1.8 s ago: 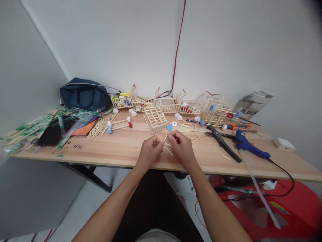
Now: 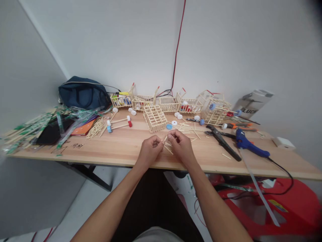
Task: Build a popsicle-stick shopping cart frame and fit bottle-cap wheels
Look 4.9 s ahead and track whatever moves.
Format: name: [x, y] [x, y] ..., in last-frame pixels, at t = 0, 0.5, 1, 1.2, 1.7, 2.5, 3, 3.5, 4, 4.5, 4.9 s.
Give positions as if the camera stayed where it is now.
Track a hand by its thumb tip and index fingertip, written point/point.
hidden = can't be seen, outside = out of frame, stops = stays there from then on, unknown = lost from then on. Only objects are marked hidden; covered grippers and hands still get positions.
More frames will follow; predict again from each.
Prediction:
T-shaped wooden stick assembly: [165, 140] [165, 140] [166, 140] [165, 141] [166, 140] [164, 140] [161, 145] [155, 147] [159, 154] [159, 152] [160, 149]
left hand: [164, 143]/[161, 148] [164, 142]/[161, 147] [165, 142]/[162, 148] [165, 143]/[161, 148] [166, 144]/[163, 143] [157, 152]/[157, 154] [154, 147]/[156, 150] [149, 142]/[147, 144] [156, 146]/[153, 149] [157, 144]/[156, 143] [162, 152]/[159, 149]
right hand: [169, 136]/[168, 139] [169, 136]/[168, 139] [169, 136]/[169, 139] [169, 136]/[169, 139] [170, 135]/[170, 138] [173, 138]/[173, 138] [171, 150]/[170, 149] [169, 150]/[168, 147] [169, 145]/[167, 144] [166, 146]/[168, 149] [169, 145]/[170, 149]

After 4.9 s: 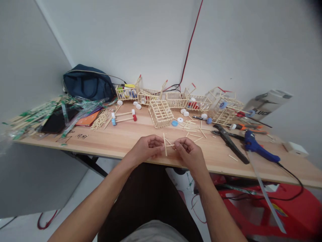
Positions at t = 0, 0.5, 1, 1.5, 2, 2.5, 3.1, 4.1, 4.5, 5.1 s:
T-shaped wooden stick assembly: [166, 145] [164, 145] [163, 145] [162, 146] [159, 144] stops
short wooden stick: [170, 143] [170, 143] [170, 143] [170, 143] [170, 143] [170, 145] [164, 138] stops
left hand: [168, 149]/[164, 145] [170, 151]/[163, 147] [168, 147]/[163, 149] [166, 147]/[162, 152] [165, 143]/[159, 149] [164, 143]/[159, 147] [164, 143]/[160, 144] stops
right hand: [175, 142]/[176, 146] [173, 143]/[175, 147] [173, 143]/[173, 146] [175, 142]/[174, 143] [176, 149]/[178, 150] [178, 149]/[180, 152] [170, 145]/[171, 152] stops

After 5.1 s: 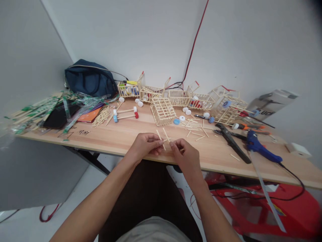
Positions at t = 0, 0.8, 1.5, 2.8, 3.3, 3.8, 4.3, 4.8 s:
left hand: [169, 142]/[162, 144] [169, 143]/[163, 143] [163, 133]/[163, 143] [167, 142]/[165, 146] [166, 141]/[163, 147] [164, 142]/[163, 147] [163, 140]/[163, 145] [166, 146]/[162, 151]
right hand: [172, 143]/[174, 150] [178, 139]/[176, 142] [173, 142]/[174, 146] stops

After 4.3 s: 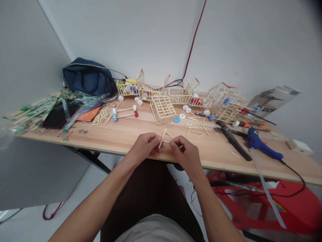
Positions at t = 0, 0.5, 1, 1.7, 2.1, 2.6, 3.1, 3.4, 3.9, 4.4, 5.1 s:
T-shaped wooden stick assembly: [163, 139] [165, 136] [164, 136] [171, 135] [172, 135] stops
left hand: [163, 138]/[163, 143] [166, 145]/[162, 150] [166, 144]/[162, 148] [157, 135]/[153, 140] [151, 127]/[143, 137] [150, 127]/[145, 132] unknown
right hand: [172, 143]/[172, 147] [174, 142]/[174, 146] [173, 141]/[173, 146] [179, 140]/[179, 145] stops

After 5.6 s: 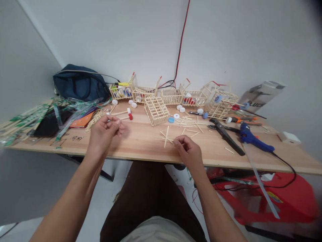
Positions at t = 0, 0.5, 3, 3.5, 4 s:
T-shaped wooden stick assembly: [167, 137] [166, 137] [160, 138] [158, 136] [157, 135]
blue hot glue gun: [250, 137] [250, 137] [252, 136] [189, 142] [187, 144]
left hand: [122, 123]/[117, 122] [96, 107]/[95, 111] [157, 140]/[156, 144] [154, 139]/[155, 143] [153, 138]/[155, 141]
right hand: [175, 141]/[175, 145] [174, 141]/[174, 145] [233, 146]/[228, 144] [185, 150]/[183, 156] [184, 152]/[185, 161]

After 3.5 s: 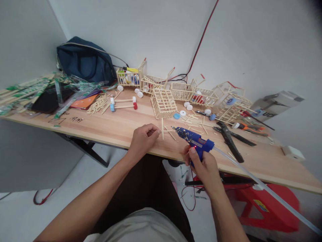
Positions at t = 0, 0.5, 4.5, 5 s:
right hand: [190, 148]/[186, 154] [188, 151]/[187, 159] [185, 150]/[186, 159] [187, 150]/[188, 162]

